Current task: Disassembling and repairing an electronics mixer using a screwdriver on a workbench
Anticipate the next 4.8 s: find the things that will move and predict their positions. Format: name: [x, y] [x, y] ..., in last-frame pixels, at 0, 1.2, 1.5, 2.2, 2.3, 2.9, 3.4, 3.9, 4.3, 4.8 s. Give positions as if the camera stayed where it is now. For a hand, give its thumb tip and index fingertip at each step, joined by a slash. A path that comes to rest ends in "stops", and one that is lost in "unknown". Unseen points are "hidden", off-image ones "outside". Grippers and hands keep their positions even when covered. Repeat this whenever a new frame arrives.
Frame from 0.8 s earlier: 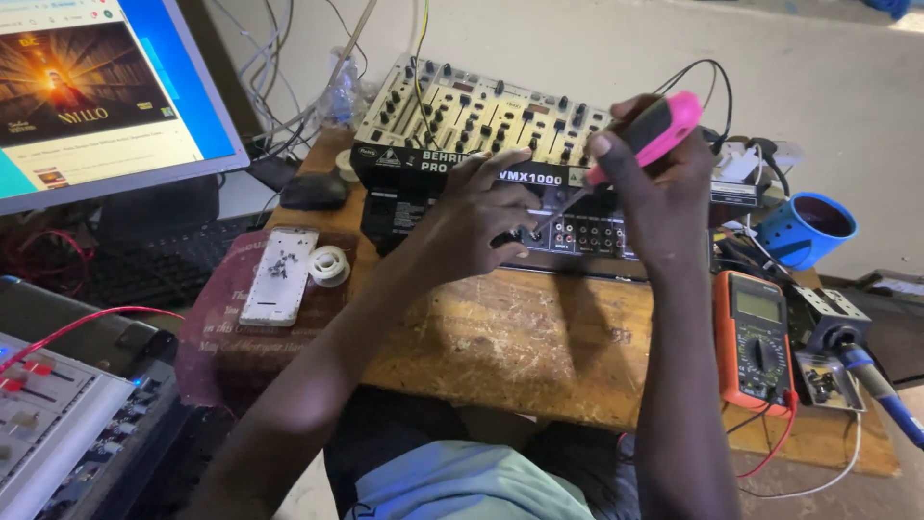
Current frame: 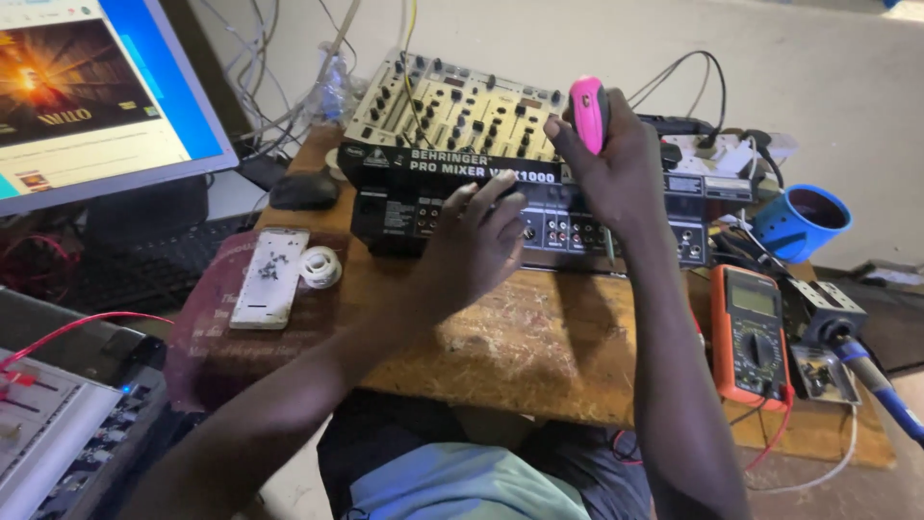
pink and black screwdriver: [588, 118] [675, 106] [677, 144] [657, 149] [655, 150] [650, 152] [610, 146] [602, 136] [577, 148] [582, 156]
left hand: [521, 243]/[524, 220] [552, 169]/[543, 162] [549, 169]/[546, 159] [549, 170]/[545, 159] [549, 169]/[546, 158] [548, 169]/[544, 157] [571, 214]/[591, 181] [596, 196]/[571, 186] [589, 205]/[570, 193] [592, 213]/[570, 196]
right hand: [547, 126]/[573, 137] [666, 95]/[655, 104] [641, 143]/[662, 125] [620, 152]/[641, 142] [617, 155]/[637, 142] [614, 156]/[633, 141] [603, 168]/[595, 123] [646, 223]/[655, 224] [610, 242]/[614, 244] [611, 241]/[622, 247]

